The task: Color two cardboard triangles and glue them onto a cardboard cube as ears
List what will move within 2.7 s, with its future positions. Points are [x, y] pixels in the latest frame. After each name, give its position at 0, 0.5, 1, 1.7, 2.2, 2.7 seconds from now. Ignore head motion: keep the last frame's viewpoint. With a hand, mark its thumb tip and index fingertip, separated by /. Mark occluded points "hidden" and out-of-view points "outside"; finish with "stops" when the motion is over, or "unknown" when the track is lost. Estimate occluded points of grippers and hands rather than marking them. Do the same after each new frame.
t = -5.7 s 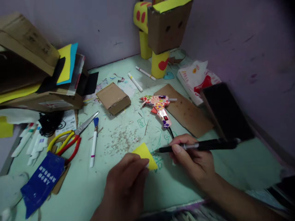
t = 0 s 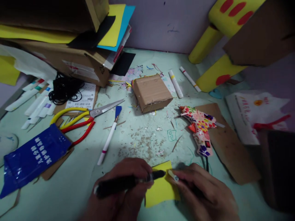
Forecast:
black pen: [129, 182] [131, 173] [158, 167] [162, 168] [187, 183] outside
small yellow paper square: [161, 185] [161, 186] [176, 185] [168, 165] [188, 183] [177, 184]
left hand: [143, 177]/[147, 177] [140, 170]/[144, 168] [172, 196]/[181, 187] [164, 189]/[174, 187] unknown
right hand: [177, 181]/[172, 176] [177, 180]/[171, 176] [179, 177]/[173, 178] [199, 174]/[186, 171] [180, 158]/[172, 153] [221, 189]/[217, 201]

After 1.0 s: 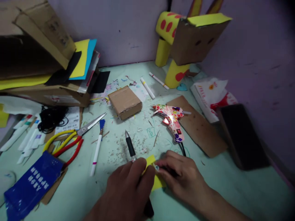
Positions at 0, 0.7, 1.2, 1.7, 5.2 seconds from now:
black pen: [135, 163] [147, 164] [159, 169] [215, 183] [208, 199]
small yellow paper square: [153, 173] [151, 160] [160, 169] [157, 173] [157, 166]
right hand: [159, 167]/[155, 169] [171, 160]/[159, 160] [152, 150]/[145, 148] [182, 165]/[181, 176] [177, 188]/[171, 180]

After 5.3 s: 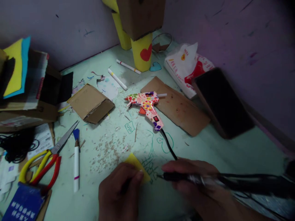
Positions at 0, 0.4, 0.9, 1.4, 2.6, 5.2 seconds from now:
black pen: [190, 183] [197, 176] [191, 176] [187, 187] [192, 189] hidden
small yellow paper square: [136, 167] [137, 170] [138, 172] [136, 173] [136, 174] [141, 164]
left hand: [140, 171]/[141, 181] [140, 174]/[140, 182] [139, 172]/[138, 179] [141, 174]/[140, 181] [140, 175]/[140, 183] [151, 181]/[146, 186]

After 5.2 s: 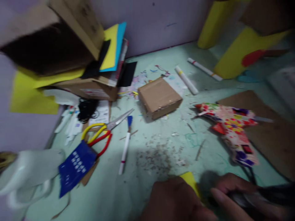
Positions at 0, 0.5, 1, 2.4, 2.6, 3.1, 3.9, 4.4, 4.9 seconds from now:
small yellow paper square: [190, 184] [198, 199] outside outside [204, 220] outside [192, 215] [193, 204] [194, 207]
left hand: [209, 218]/[194, 215] [213, 218]/[195, 220] [211, 207]/[196, 216] [209, 209]/[196, 216] [211, 209]/[195, 215] [210, 210]/[195, 217] [204, 206]/[194, 216] [186, 206]/[189, 205] [181, 195]/[188, 191]

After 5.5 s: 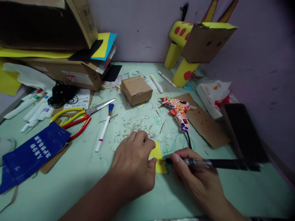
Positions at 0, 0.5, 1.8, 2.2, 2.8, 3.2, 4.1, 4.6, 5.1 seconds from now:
black pen: [210, 163] [207, 162] [206, 162] [210, 160] [242, 157] [232, 143] [209, 120] [198, 109] [198, 109]
small yellow paper square: [157, 158] [157, 158] [157, 159] [157, 159] [152, 159] [152, 159] [148, 158] [143, 144] [151, 126]
small white marker cap: [152, 160] hidden hidden hidden [147, 161] [145, 160] [127, 125] stops
left hand: [152, 158]/[154, 151] [152, 158]/[154, 151] [152, 158]/[153, 150] [152, 158]/[154, 150] [143, 152]/[144, 148] [136, 158]/[141, 164] [135, 150]/[141, 143] [132, 135]/[133, 140] [87, 123]/[87, 124]
right hand: [172, 155]/[170, 165] [170, 155]/[169, 164] [170, 157]/[170, 167] [173, 154]/[172, 164] [201, 136]/[197, 130] [208, 125]/[201, 119] [199, 125]/[189, 110] [165, 134]/[159, 119] [160, 120]/[162, 113]

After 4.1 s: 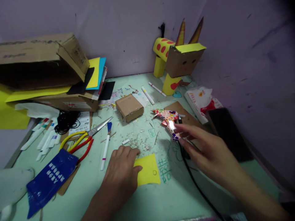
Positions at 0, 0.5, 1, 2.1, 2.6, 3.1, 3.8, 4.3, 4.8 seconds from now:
black pen: [192, 134] [181, 125] stops
small yellow paper square: [147, 170] [140, 160] [145, 142] [147, 130] [147, 131] [146, 136] [131, 161] [157, 119] [154, 125]
scissors with red and yellow handles: [88, 134] [88, 134] [88, 134] [87, 133] [72, 128] [83, 138] [105, 158] hidden hidden
left hand: [135, 165]/[139, 157] [129, 153]/[131, 157] [91, 149]/[91, 148] [75, 145]/[83, 132] [69, 137]/[66, 122] unknown
right hand: [183, 140]/[174, 126] [155, 151]/[151, 136] [152, 137]/[154, 128] [153, 132]/[157, 129] [153, 132]/[157, 129] [151, 133]/[154, 132] [136, 164]/[144, 166] [160, 126]/[165, 131] [157, 132]/[158, 134]

